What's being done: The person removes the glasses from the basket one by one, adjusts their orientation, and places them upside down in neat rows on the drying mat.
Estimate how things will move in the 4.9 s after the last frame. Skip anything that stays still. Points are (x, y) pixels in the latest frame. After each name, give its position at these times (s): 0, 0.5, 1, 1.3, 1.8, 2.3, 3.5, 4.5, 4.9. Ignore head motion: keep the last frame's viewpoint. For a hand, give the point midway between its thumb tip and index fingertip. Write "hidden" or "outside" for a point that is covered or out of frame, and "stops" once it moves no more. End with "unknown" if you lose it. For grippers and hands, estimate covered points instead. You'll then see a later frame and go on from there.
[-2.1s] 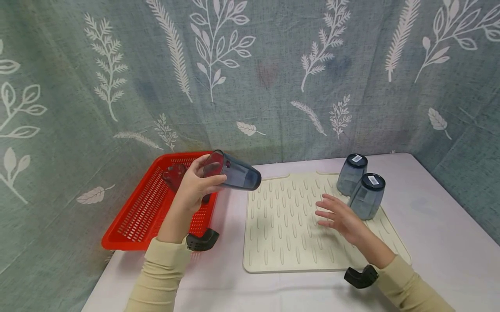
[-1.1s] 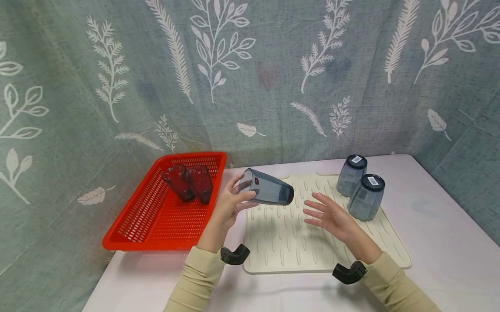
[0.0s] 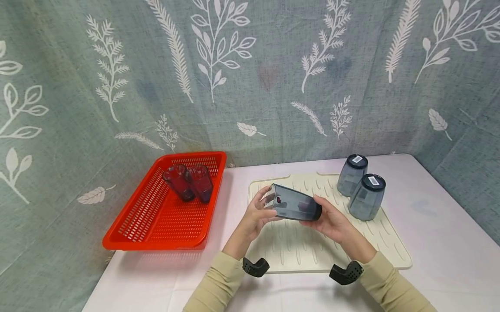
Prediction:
translucent blue-gray drinking glass: (294, 204) (295, 203) (298, 203) (305, 202) (317, 204) (331, 212) (369, 223) (382, 229) (381, 229)
left hand: (264, 199) (266, 199) (270, 199) (273, 203) (264, 197) (238, 183) (177, 164) (163, 177) (166, 177)
right hand: (299, 197) (299, 197) (302, 197) (309, 192) (323, 191) (335, 196) (364, 207) (371, 214) (371, 214)

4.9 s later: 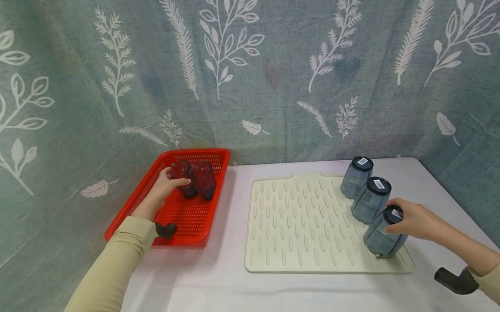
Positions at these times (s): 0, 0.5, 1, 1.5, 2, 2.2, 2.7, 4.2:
translucent blue-gray drinking glass: (184, 179) (184, 179) (183, 179) (185, 178) (185, 177) (186, 177) (182, 180) (180, 135)
right hand: (376, 217) (378, 216) (378, 217) (379, 214) (378, 211) (377, 208) (377, 198) (355, 172)

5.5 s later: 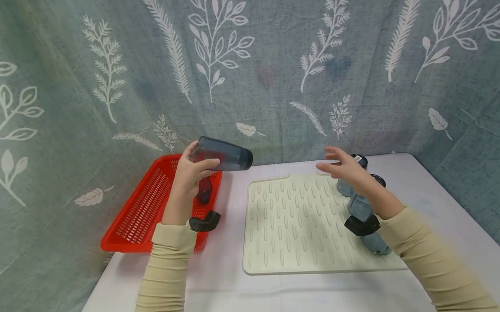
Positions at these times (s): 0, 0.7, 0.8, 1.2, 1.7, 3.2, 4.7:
translucent blue-gray drinking glass: (223, 155) (251, 169) (253, 170) (262, 177) (272, 185) (284, 190) (289, 184)
left hand: (198, 149) (225, 164) (227, 166) (235, 174) (246, 181) (260, 189) (266, 188)
right hand: (312, 155) (300, 166) (299, 167) (294, 172) (289, 179) (291, 182) (294, 171)

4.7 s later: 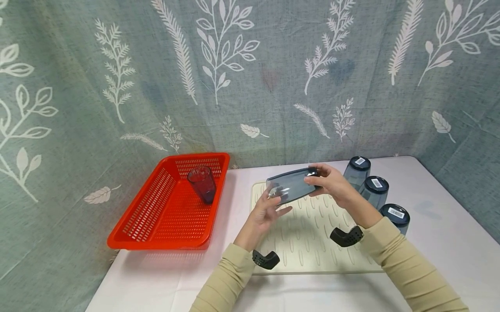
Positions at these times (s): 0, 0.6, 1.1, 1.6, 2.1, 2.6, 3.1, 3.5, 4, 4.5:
translucent blue-gray drinking glass: (293, 185) (297, 178) (305, 175) (315, 170) (319, 171) (323, 175) (321, 178) stops
left hand: (270, 188) (255, 185) (244, 183) (237, 186) (213, 175) (191, 169) (185, 176) (183, 178) (187, 179) (185, 174)
right hand: (297, 172) (300, 162) (303, 156) (306, 154) (311, 156) (311, 159) (310, 164) (306, 164) (309, 163) (310, 165)

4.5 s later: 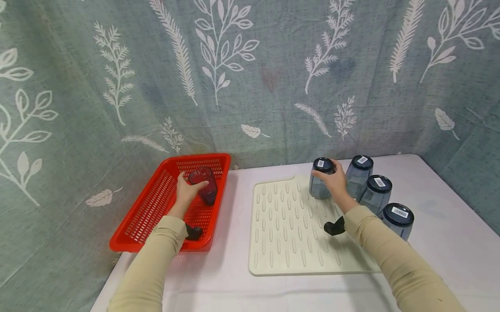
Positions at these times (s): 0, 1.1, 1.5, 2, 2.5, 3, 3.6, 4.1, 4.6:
translucent blue-gray drinking glass: (204, 185) (204, 185) (205, 185) (205, 184) (205, 185) (199, 184) (194, 175) (187, 167) (187, 160)
left hand: (186, 176) (191, 176) (194, 174) (197, 175) (197, 175) (191, 173) (186, 165) (181, 157) (180, 149)
right hand: (312, 164) (312, 163) (312, 162) (313, 163) (316, 162) (310, 158) (304, 164) (302, 173) (300, 183)

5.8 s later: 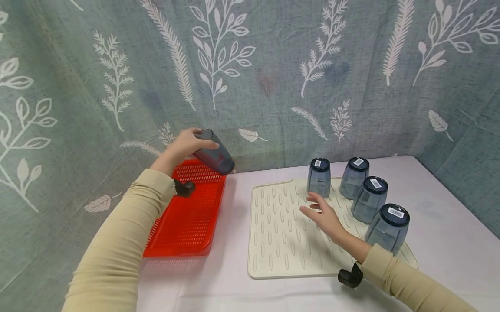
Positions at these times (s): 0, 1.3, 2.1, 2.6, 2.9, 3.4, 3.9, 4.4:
translucent blue-gray drinking glass: (213, 152) (245, 161) (257, 168) (263, 176) (266, 179) (268, 184) (270, 186) (274, 189)
left hand: (200, 137) (223, 149) (229, 159) (234, 167) (237, 171) (240, 175) (244, 180) (248, 184)
right hand: (295, 200) (286, 193) (283, 184) (282, 180) (281, 181) stops

